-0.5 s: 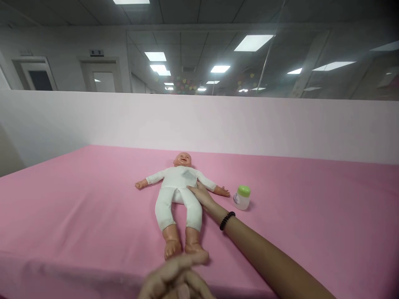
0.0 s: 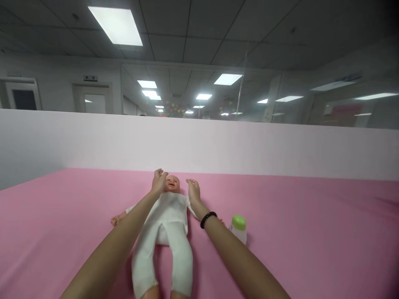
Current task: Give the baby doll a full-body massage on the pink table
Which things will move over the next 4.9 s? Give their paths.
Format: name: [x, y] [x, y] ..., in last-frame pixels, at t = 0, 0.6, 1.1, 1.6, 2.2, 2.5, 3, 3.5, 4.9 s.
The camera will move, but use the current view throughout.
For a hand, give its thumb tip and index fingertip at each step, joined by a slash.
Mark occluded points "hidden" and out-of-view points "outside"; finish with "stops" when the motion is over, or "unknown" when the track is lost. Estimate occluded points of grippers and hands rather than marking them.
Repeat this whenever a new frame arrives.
left hand: [167, 172]/[163, 169] [172, 178]/[170, 176] stops
right hand: [188, 179]/[189, 180] [175, 179]/[175, 177] stops

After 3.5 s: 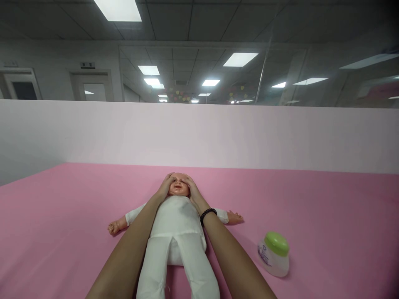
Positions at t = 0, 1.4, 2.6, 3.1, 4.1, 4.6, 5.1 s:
left hand: [176, 177]/[176, 174] [176, 176]/[176, 174] [176, 192]/[174, 172] stops
right hand: [182, 179]/[183, 175] [182, 177]/[183, 175] [179, 192]/[186, 175] [180, 190]/[186, 173] [180, 192]/[184, 173] [182, 182]/[183, 175] [179, 191]/[185, 174]

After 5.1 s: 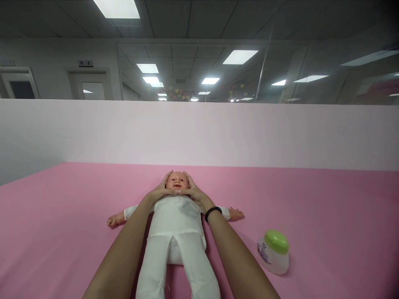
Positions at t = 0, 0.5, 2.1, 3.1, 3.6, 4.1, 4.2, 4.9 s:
baby doll in white outfit: [176, 225] [176, 225] [176, 226] [175, 233] [175, 233] [175, 233] [175, 233] [177, 227]
left hand: [177, 192]/[173, 171] [177, 191]/[173, 171] [166, 192]/[166, 191] unknown
right hand: [178, 189]/[184, 172] [183, 180]/[180, 177] [187, 195]/[190, 193] [232, 225]/[227, 218] [214, 210]/[212, 188] unknown

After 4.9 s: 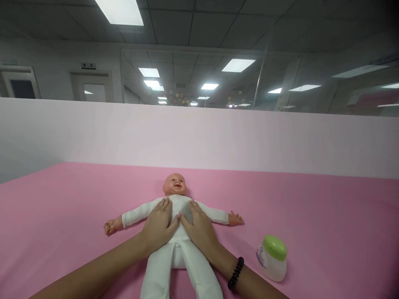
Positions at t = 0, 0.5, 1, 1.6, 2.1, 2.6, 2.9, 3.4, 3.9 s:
left hand: [178, 215]/[175, 203] [177, 217]/[176, 200] [175, 221]/[185, 212] [177, 219]/[185, 209] [169, 213]/[168, 197] [176, 218]/[173, 200] [168, 222]/[179, 207] [177, 217]/[174, 200] [178, 222]/[182, 206]
right hand: [182, 213]/[185, 202] [178, 216]/[178, 199] [180, 219]/[174, 209] [184, 219]/[175, 212] [188, 213]/[185, 202] [181, 216]/[179, 200] [189, 216]/[181, 208] [184, 215]/[184, 200] [182, 219]/[176, 205]

